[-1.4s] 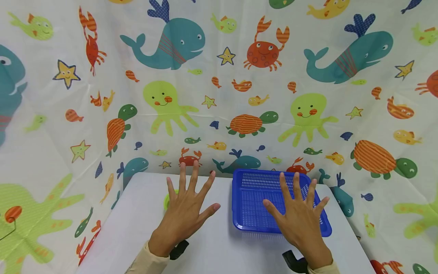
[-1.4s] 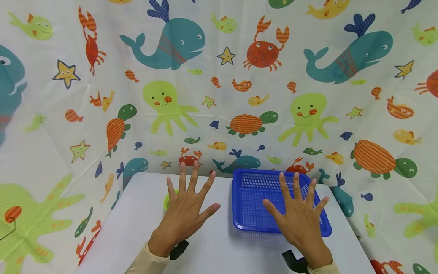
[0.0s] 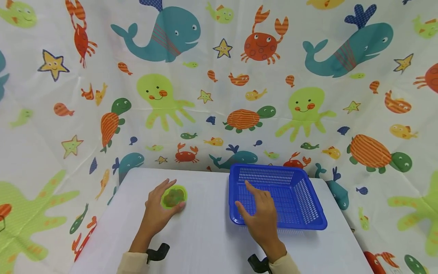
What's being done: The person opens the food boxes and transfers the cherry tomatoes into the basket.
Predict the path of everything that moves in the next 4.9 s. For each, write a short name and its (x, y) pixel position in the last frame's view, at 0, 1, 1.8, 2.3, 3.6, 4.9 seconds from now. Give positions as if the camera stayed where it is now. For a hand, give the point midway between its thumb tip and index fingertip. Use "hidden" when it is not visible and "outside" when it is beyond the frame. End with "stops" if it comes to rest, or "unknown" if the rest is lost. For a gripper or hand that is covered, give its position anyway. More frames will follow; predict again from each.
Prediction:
green plastic lid: (174, 196) (174, 196) (174, 196) (172, 196) (180, 194) (202, 203)
left hand: (176, 192) (158, 196) (161, 198) stops
right hand: (237, 193) (200, 203) (181, 208) (173, 210) (183, 207) (204, 211)

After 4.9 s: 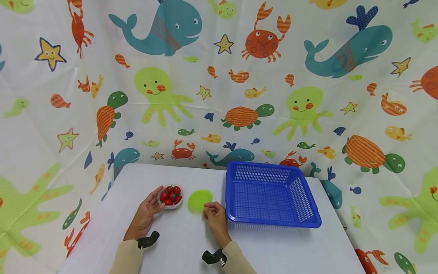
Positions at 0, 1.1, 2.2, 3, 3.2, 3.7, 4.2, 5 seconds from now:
red cherry tomato: hidden hidden hidden hidden hidden (170, 191) (174, 182) (200, 167)
right hand: (200, 209) (188, 204) (168, 195) (167, 196) (167, 196) (170, 192) (174, 181) (202, 167)

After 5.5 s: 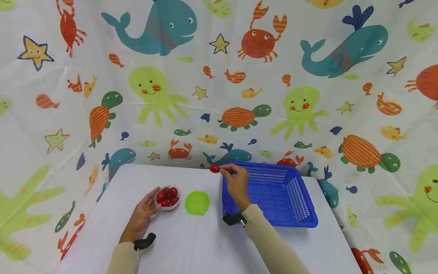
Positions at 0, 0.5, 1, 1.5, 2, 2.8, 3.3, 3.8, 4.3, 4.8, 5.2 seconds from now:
red cherry tomato: (214, 169) (230, 171) (236, 176) (237, 180) (238, 185) (236, 182) stops
right hand: (216, 169) (231, 172) (238, 176) (239, 181) (240, 186) (240, 185) (223, 171) (195, 172) (174, 181) (165, 187) (159, 191)

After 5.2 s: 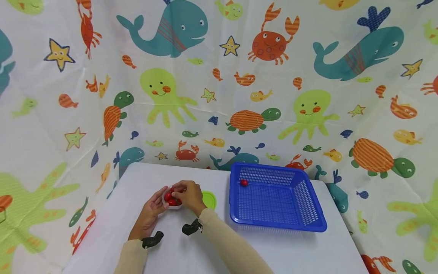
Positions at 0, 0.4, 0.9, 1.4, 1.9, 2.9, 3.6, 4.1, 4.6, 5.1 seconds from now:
red cherry tomato: hidden hidden hidden hidden hidden (173, 191) (180, 186) (200, 177) (224, 175) (241, 176)
right hand: (168, 191) (165, 193) (166, 193) (162, 193) (163, 194) (169, 193) (180, 183) (202, 175) (226, 173) (244, 175)

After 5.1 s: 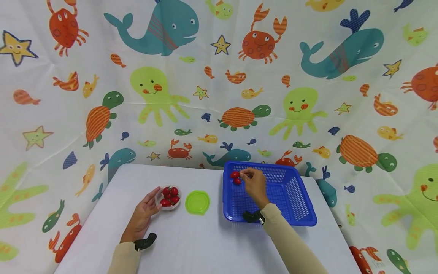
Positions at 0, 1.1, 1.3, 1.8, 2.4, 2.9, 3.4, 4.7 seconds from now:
red cherry tomato: (234, 175) (244, 181) stops
right hand: (236, 174) (247, 181) (247, 183) (246, 184) (231, 170) (201, 173) (178, 182) (160, 191)

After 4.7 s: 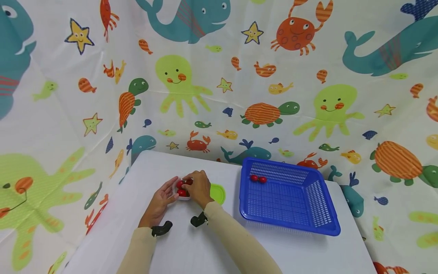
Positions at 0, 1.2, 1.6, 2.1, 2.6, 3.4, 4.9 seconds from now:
red cherry tomato: hidden (186, 179) (192, 172) (206, 166) (222, 167) (253, 169) (272, 182)
right hand: (178, 181) (185, 173) (191, 168) (206, 162) (223, 163) (254, 167) (275, 182)

